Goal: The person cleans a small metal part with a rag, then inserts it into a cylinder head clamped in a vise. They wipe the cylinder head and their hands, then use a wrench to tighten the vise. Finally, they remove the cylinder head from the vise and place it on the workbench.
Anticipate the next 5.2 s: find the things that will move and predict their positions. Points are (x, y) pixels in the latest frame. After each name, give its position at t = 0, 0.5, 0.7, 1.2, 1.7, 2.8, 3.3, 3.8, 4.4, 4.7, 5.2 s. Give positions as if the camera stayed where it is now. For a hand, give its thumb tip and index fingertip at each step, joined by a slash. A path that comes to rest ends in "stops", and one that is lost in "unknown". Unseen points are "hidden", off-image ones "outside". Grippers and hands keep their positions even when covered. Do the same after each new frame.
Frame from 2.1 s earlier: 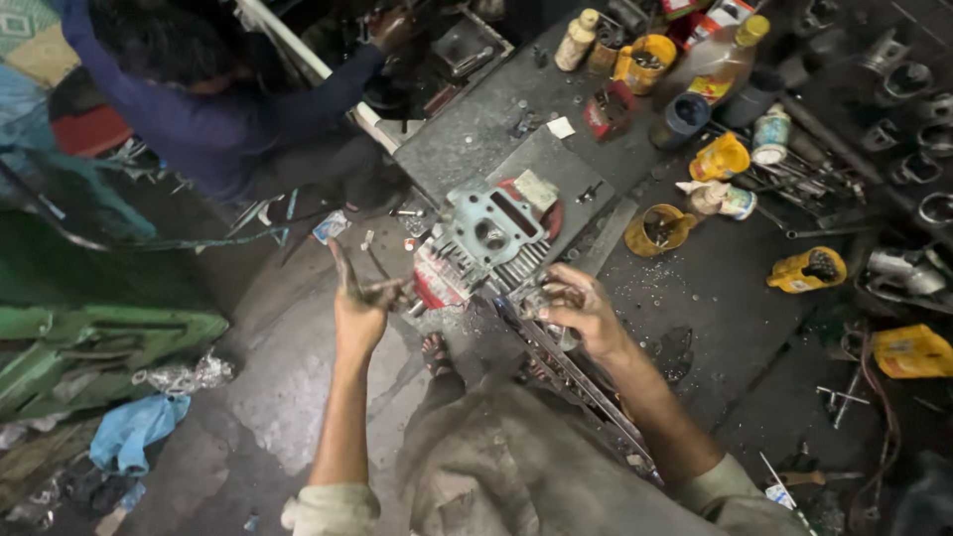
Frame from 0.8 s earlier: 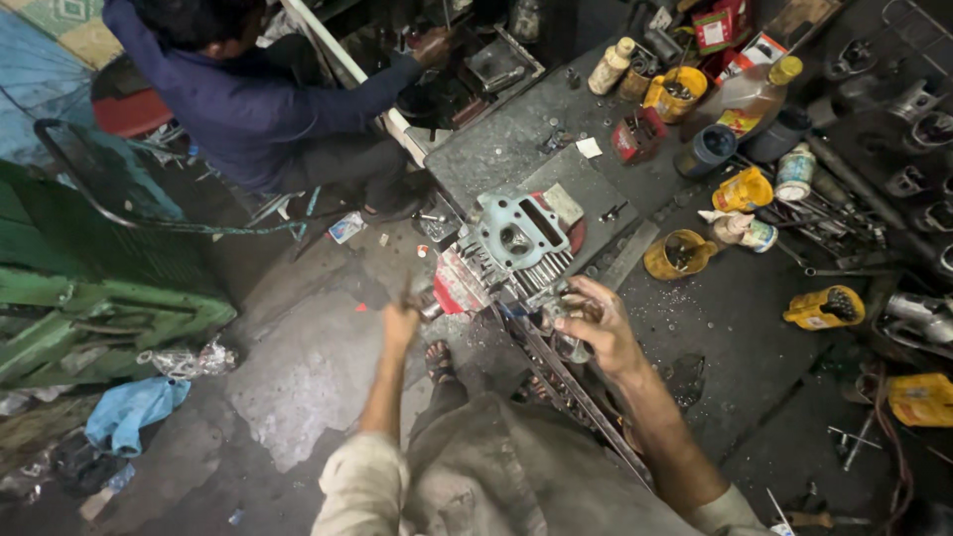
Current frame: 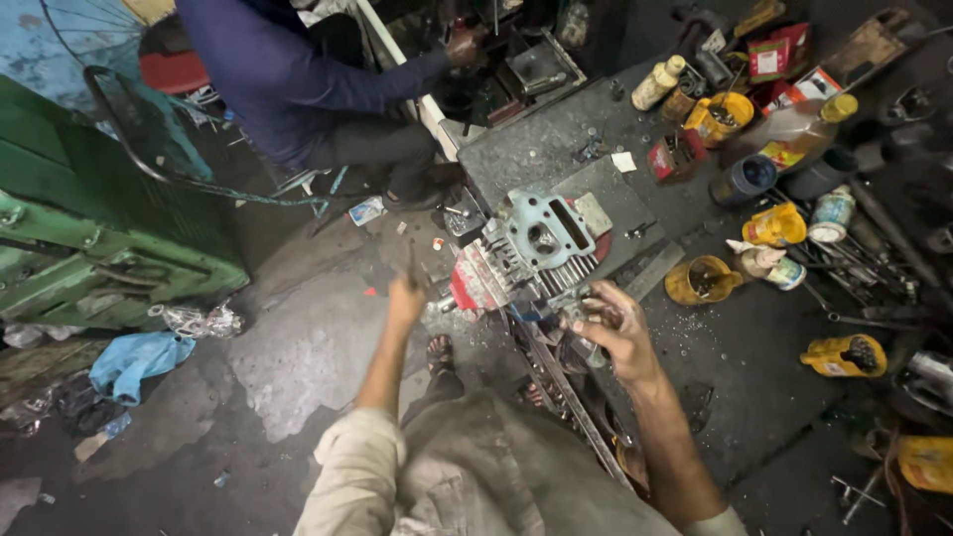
grey cloth rag: hidden hidden hidden hidden hidden outside outside outside (774, 381) (671, 329) (484, 191)
finned metal cylinder head: (545, 243) (523, 255) (523, 253) (524, 261) (518, 259) hidden hidden (521, 250) stops
steel vise handle: (420, 286) (471, 359) (468, 359) (425, 304) (445, 304) stops
left hand: (426, 276)/(411, 229) (478, 366)/(437, 330) (494, 370)/(469, 328) (415, 265)/(415, 257) (331, 183)/(393, 155) unknown
right hand: (579, 326)/(573, 300) (563, 333)/(563, 309) (560, 334)/(559, 312) (559, 342)/(563, 313) (548, 335)/(559, 302) (811, 485)/(837, 466) outside outside (795, 308)/(853, 236) (688, 289)/(715, 212) (542, 240)/(515, 195)

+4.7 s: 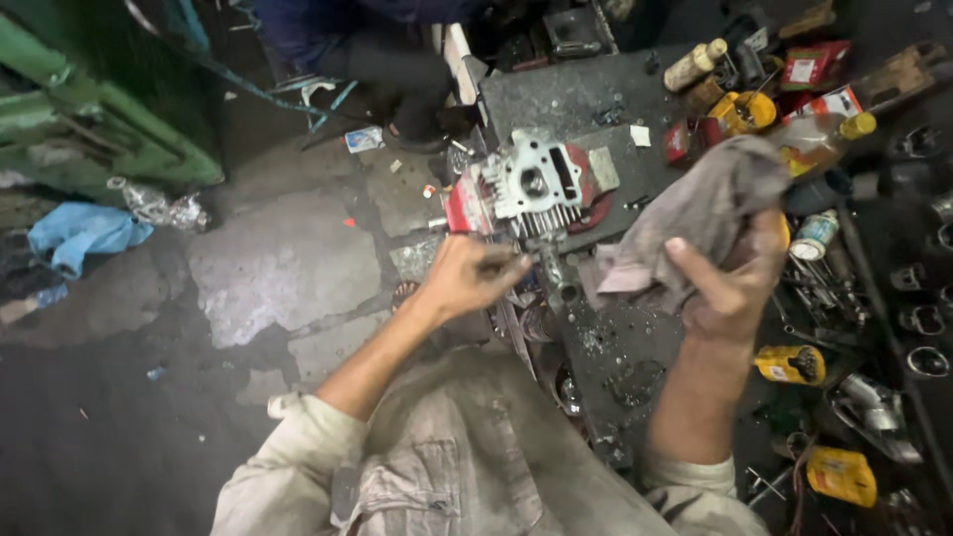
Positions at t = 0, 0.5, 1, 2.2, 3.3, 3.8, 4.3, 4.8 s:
grey cloth rag: (692, 223) (522, 78) (529, 207) (567, 129) (528, 140) (525, 142) (529, 144) (520, 245)
left hand: (521, 263)/(512, 268) (471, 257)/(489, 231) (405, 231)/(394, 199) (419, 235)/(408, 215) (422, 241)/(418, 223) (425, 248)/(424, 234) (430, 230)/(425, 215) (470, 311)/(488, 275)
right hand: (686, 244)/(736, 167) (551, 177)/(536, 125) (569, 285)/(537, 244) (580, 217)/(551, 179) (557, 240)/(544, 187) (517, 227)/(498, 204) (529, 225)/(505, 198) (516, 320)/(531, 296)

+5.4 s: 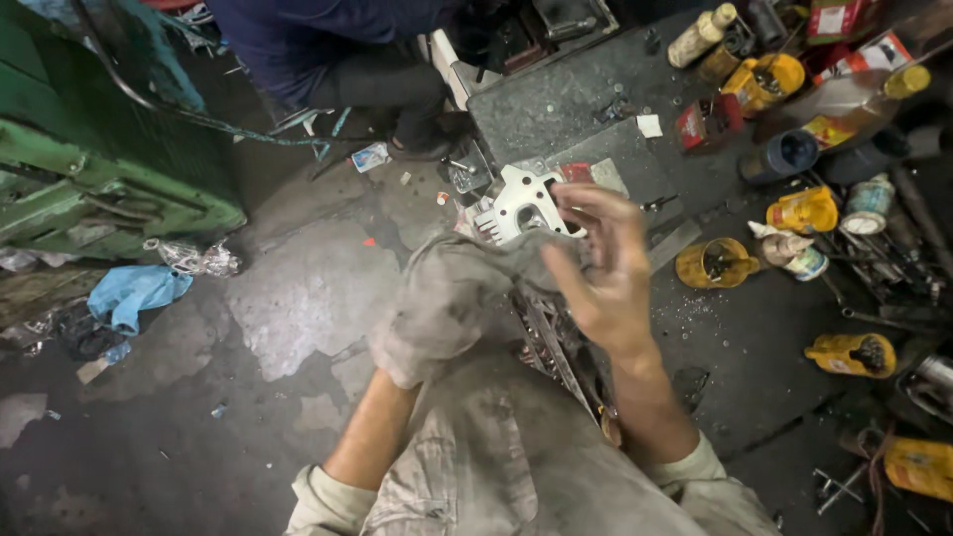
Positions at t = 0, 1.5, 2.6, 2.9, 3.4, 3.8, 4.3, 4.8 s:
grey cloth rag: (454, 290) (430, 305) (472, 324) (453, 316) (498, 309) (448, 355) (377, 306) (493, 362)
left hand: (475, 303)/(494, 301) (424, 289)/(440, 278) (471, 340)/(465, 312) (447, 305)/(443, 277) (515, 381)/(499, 302) (452, 347)/(451, 326) (330, 270)/(337, 253) (515, 359)/(512, 356)
right hand: (544, 245)/(576, 189) (436, 431)/(386, 391) (474, 327)/(433, 274) (429, 362)/(424, 278) (464, 321)/(423, 304) (464, 337)/(434, 375) (521, 333)/(451, 330) (480, 375)/(440, 280)

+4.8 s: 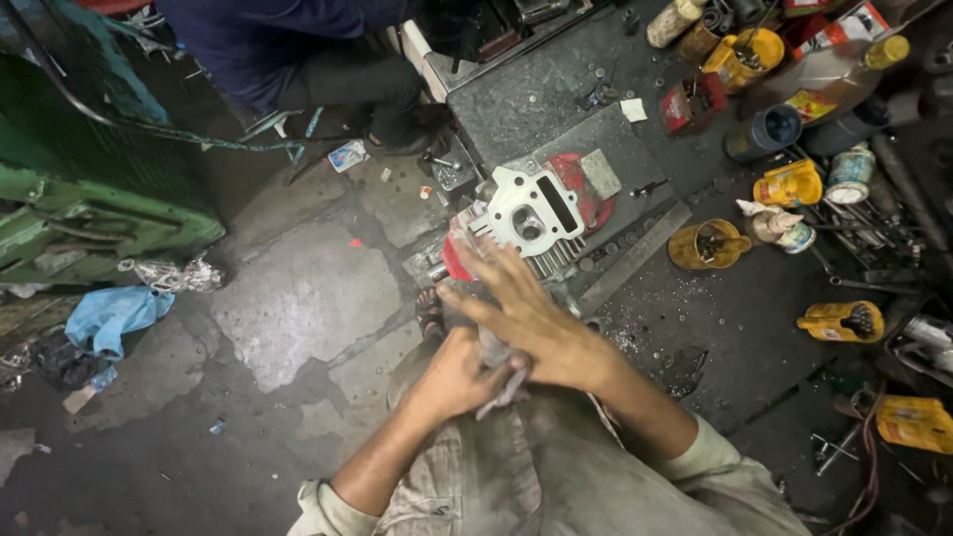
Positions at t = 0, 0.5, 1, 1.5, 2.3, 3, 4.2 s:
grey cloth rag: (499, 365) (465, 338) (465, 316) (446, 315) (578, 378) (522, 323) (525, 303)
left hand: (521, 360)/(517, 357) (479, 328)/(482, 310) (487, 328)/(476, 288) (394, 257)/(439, 255) (424, 318)/(434, 286) (406, 363)/(438, 234) (625, 412)/(643, 297)
right hand: (488, 380)/(442, 292) (470, 340)/(518, 242) (471, 300)/(435, 283) (451, 324)/(448, 274) (606, 407)/(590, 380) (488, 330)/(508, 262) (555, 358)/(536, 302)

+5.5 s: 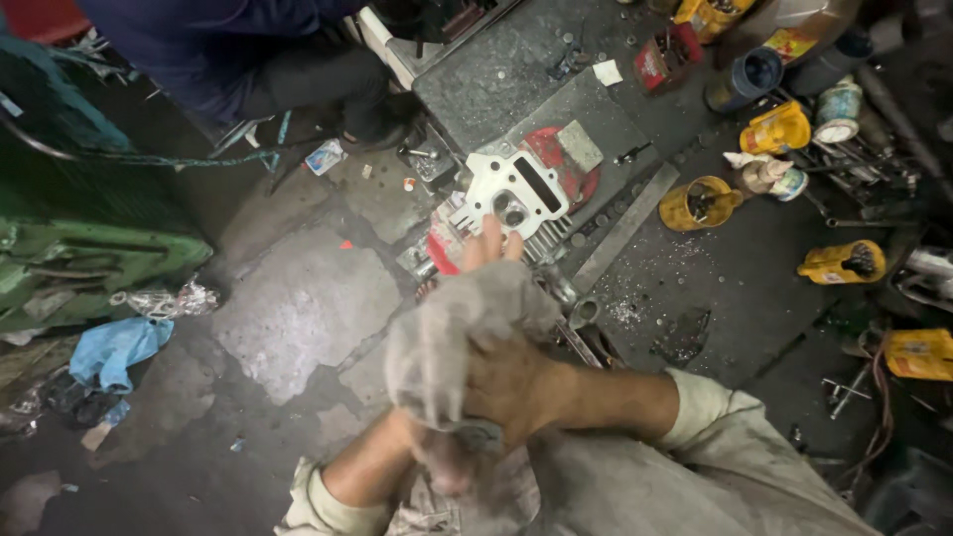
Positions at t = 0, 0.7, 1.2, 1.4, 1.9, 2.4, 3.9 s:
grey cloth rag: (454, 335) (488, 374) (528, 337) (570, 296) (478, 340) (458, 352) (561, 236)
left hand: (453, 288)/(506, 239) (459, 380)/(514, 271) (513, 356)/(538, 290) (363, 284)/(375, 213) (372, 351)/(421, 204) (317, 333)/(362, 211) (407, 278)/(392, 247)
right hand: (446, 481)/(414, 420) (551, 456)/(485, 427) (560, 333)/(522, 292) (670, 336)/(619, 247) (463, 435)/(426, 367) (463, 463)/(418, 421) (576, 261)/(561, 226)

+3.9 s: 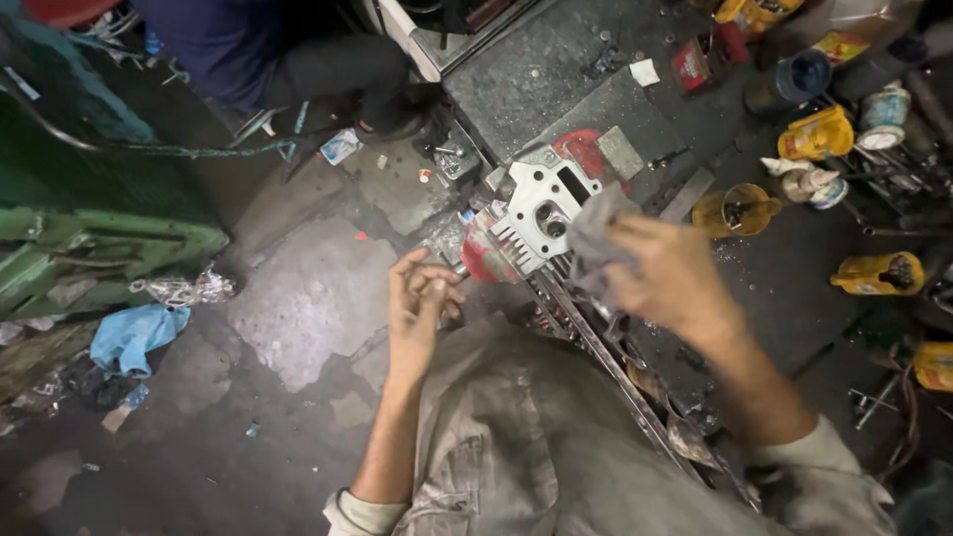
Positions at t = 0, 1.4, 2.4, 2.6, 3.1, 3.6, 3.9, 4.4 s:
grey cloth rag: (600, 246) (691, 287) (525, 214) (559, 242) (555, 237) (552, 242) (566, 203) (668, 303)
left hand: (440, 282)/(425, 251) (400, 201)/(401, 185) (420, 231)/(419, 219) (434, 253)/(430, 241) (447, 283)/(441, 269) (435, 276)/(428, 269) (446, 259)/(441, 251) (427, 265)/(423, 260)
right hand: (615, 272)/(600, 236) (748, 289)/(737, 236) (510, 242)/(511, 212) (555, 267)/(552, 237) (551, 257)/(541, 233) (547, 278)/(537, 259) (557, 236)/(548, 209) (683, 299)/(651, 280)

